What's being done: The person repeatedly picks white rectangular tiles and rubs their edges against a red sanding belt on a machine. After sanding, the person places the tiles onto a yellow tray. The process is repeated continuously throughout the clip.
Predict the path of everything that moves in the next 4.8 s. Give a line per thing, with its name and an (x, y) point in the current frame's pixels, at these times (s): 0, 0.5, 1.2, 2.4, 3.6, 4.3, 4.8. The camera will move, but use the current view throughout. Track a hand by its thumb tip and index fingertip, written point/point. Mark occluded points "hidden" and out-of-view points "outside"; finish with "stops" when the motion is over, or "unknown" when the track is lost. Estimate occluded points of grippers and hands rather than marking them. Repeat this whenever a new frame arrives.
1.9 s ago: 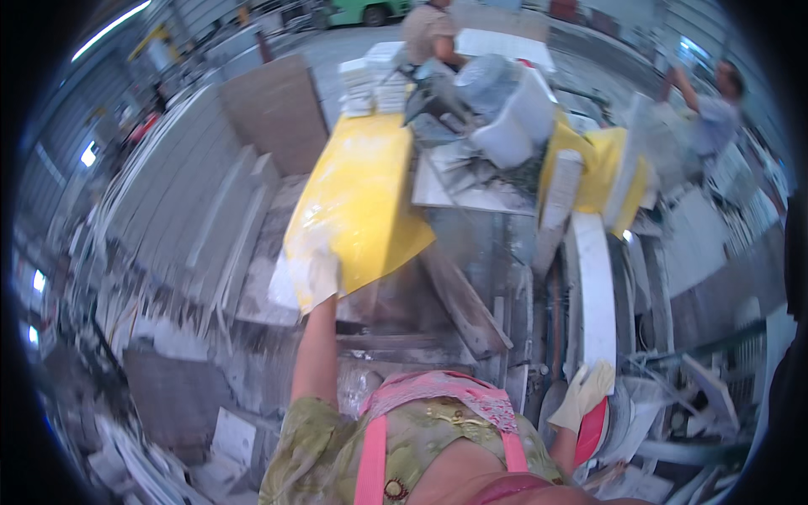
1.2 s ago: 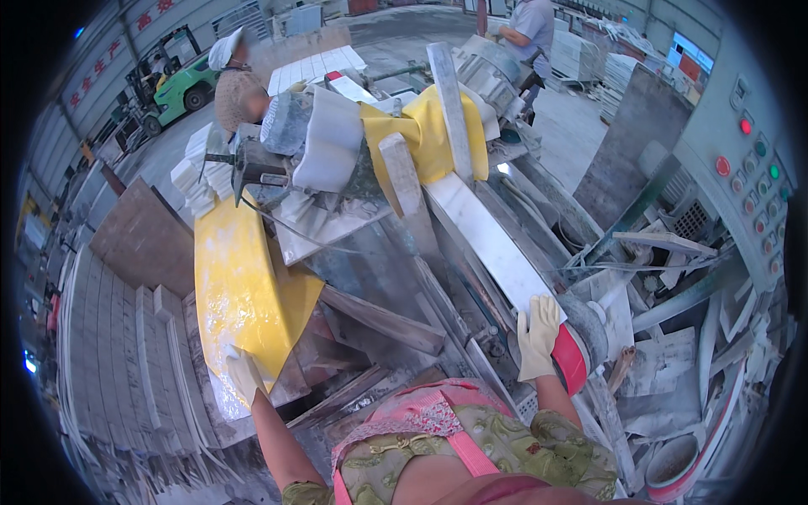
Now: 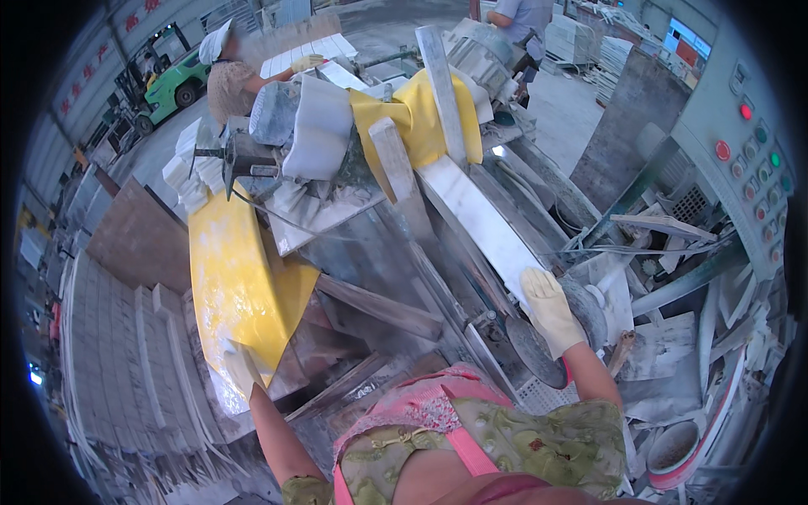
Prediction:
white marble tile: (530, 287) (520, 272) (337, 292) hidden hidden hidden hidden
white marble tile: hidden hidden (495, 257) (495, 257) (515, 264) (516, 270) (520, 273)
right hand: (532, 302)/(525, 276) (517, 287)/(511, 258) (337, 289)/(339, 291) (378, 282)/(380, 261) (505, 261)/(519, 250) (507, 264)/(523, 256) (509, 267)/(525, 258)

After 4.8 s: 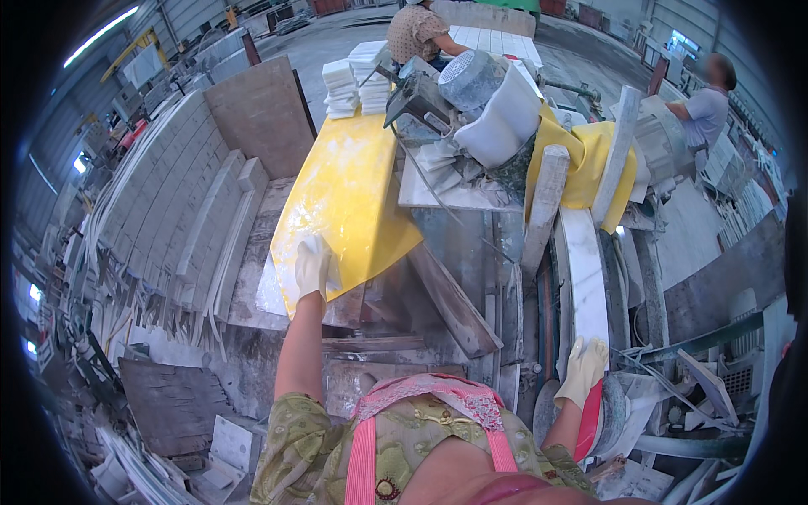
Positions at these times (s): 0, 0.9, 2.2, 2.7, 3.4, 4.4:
white marble tile: (591, 350) (590, 356) (592, 346) (595, 331) (323, 250) hidden
left hand: (325, 242)/(309, 244) (326, 243)/(307, 245) (328, 245)/(308, 245) (330, 249)/(310, 247) (328, 241)/(321, 247) (342, 249)/(316, 248)
right hand: (581, 338)/(596, 339) (582, 345)/(595, 349) (581, 358)/(592, 328) (587, 338)/(600, 310) (332, 251)/(348, 240) (405, 285)/(411, 258)

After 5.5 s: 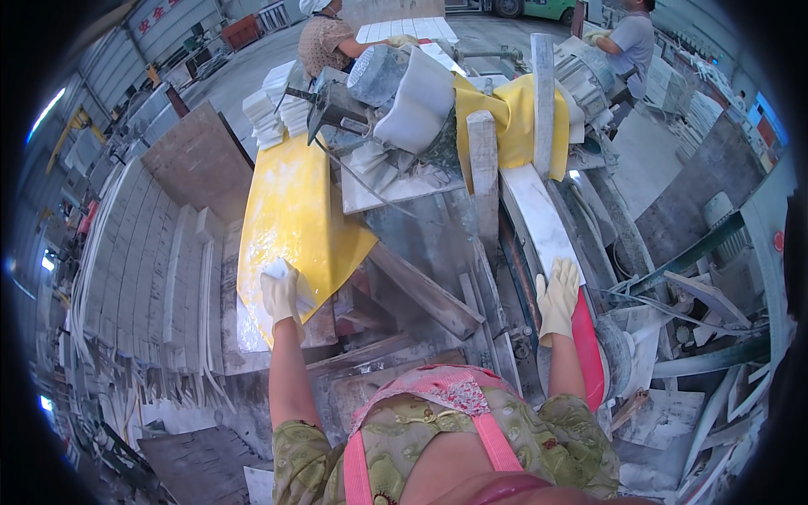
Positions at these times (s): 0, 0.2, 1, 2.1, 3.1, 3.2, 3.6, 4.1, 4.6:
white marble tile: (562, 270) (564, 272) hidden (569, 289) (567, 269) (565, 266) (555, 252) (421, 246) (304, 274)

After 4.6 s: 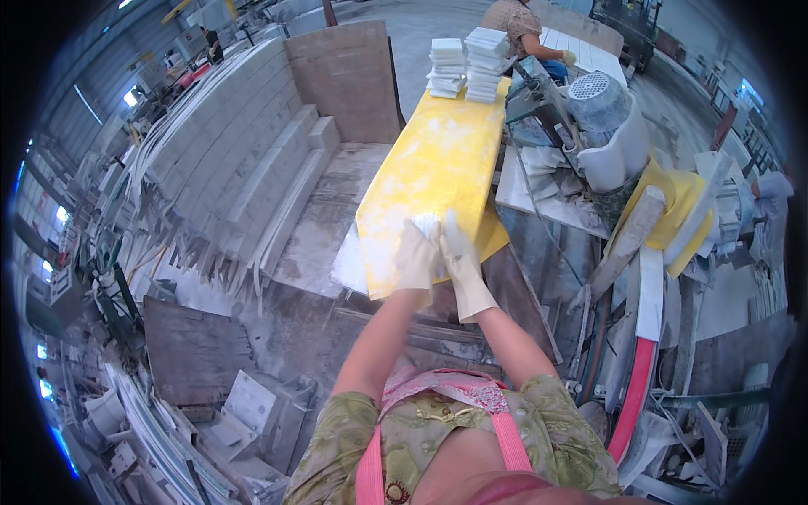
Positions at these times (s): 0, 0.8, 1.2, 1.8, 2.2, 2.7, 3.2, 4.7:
stack of white marble tiles: (425, 237) (418, 229) (417, 231) (420, 232) (412, 231) (426, 233) (426, 240) (416, 259)
white marble tile: (649, 322) (649, 322) (644, 331) (643, 341) (643, 341) (504, 248) (449, 236) hidden
left hand: (439, 227)/(407, 223) (441, 227)/(400, 214) (434, 222)/(400, 212) (437, 223)/(395, 208) (436, 218)/(390, 209) (445, 228)/(404, 218) (441, 221)/(401, 216) (396, 254)/(403, 262)
right hand: (435, 236)/(450, 222) (618, 293)/(630, 283) (624, 306)/(645, 296) (626, 355)/(637, 328) (634, 346)/(640, 327) (503, 241)/(499, 236) (439, 252)/(446, 228) (448, 278)/(449, 258)

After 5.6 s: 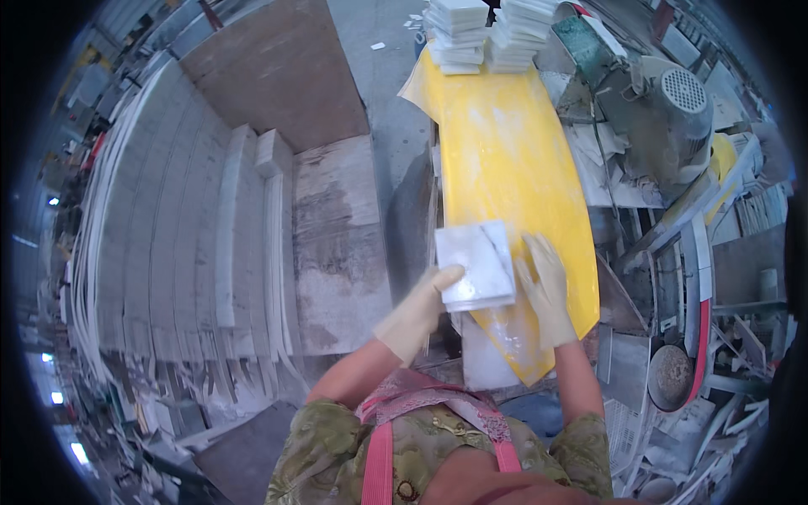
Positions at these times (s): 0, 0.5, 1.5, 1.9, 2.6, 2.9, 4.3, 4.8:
stack of white marble tiles: (475, 265) (408, 31) outside outside stops
left hand: (458, 269)/(463, 261) (395, 25)/(407, 35) outside outside outside outside outside (465, 218)/(473, 212)
right hand: (518, 261)/(525, 236) (479, 220)/(488, 194) (479, 216)/(487, 193) (477, 221)/(485, 198) (474, 217)/(483, 195) (477, 218)/(484, 195) (479, 216)/(486, 193) (476, 213)/(480, 193)

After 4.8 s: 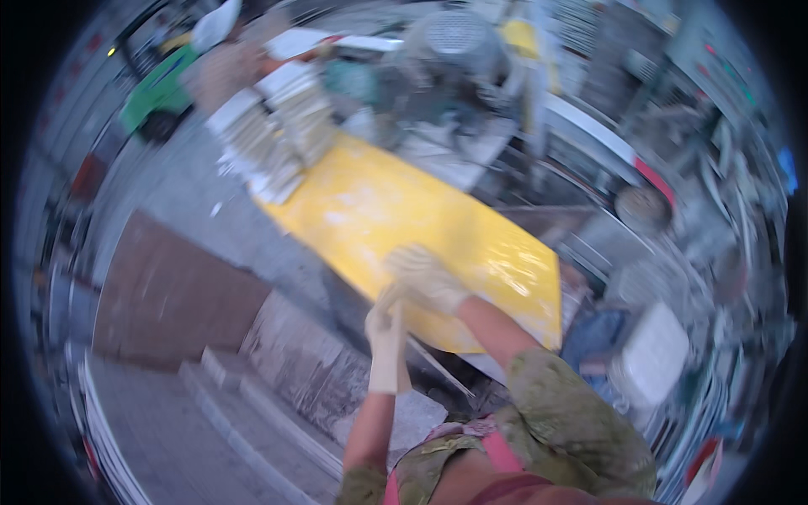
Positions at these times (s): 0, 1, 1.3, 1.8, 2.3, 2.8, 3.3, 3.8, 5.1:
white marble tile: (621, 149) (621, 149) (621, 149) (621, 149) (622, 163) (617, 152) (605, 145) (561, 174) (506, 302)
left hand: (399, 299)/(400, 288) (500, 312)/(496, 309) (511, 294)/(503, 290) (499, 259)/(481, 255) (489, 262)/(475, 265) (484, 261)/(470, 266) (489, 259)/(476, 264) (523, 250)/(496, 253) (487, 300)/(456, 311)
right hand: (402, 286)/(390, 269) (630, 252)/(629, 244) (639, 241)/(639, 232) (637, 181)/(636, 164) (620, 178)/(616, 153) (617, 164)/(610, 144) (606, 159)/(597, 137) (562, 170)/(550, 175) (601, 157)/(588, 135)

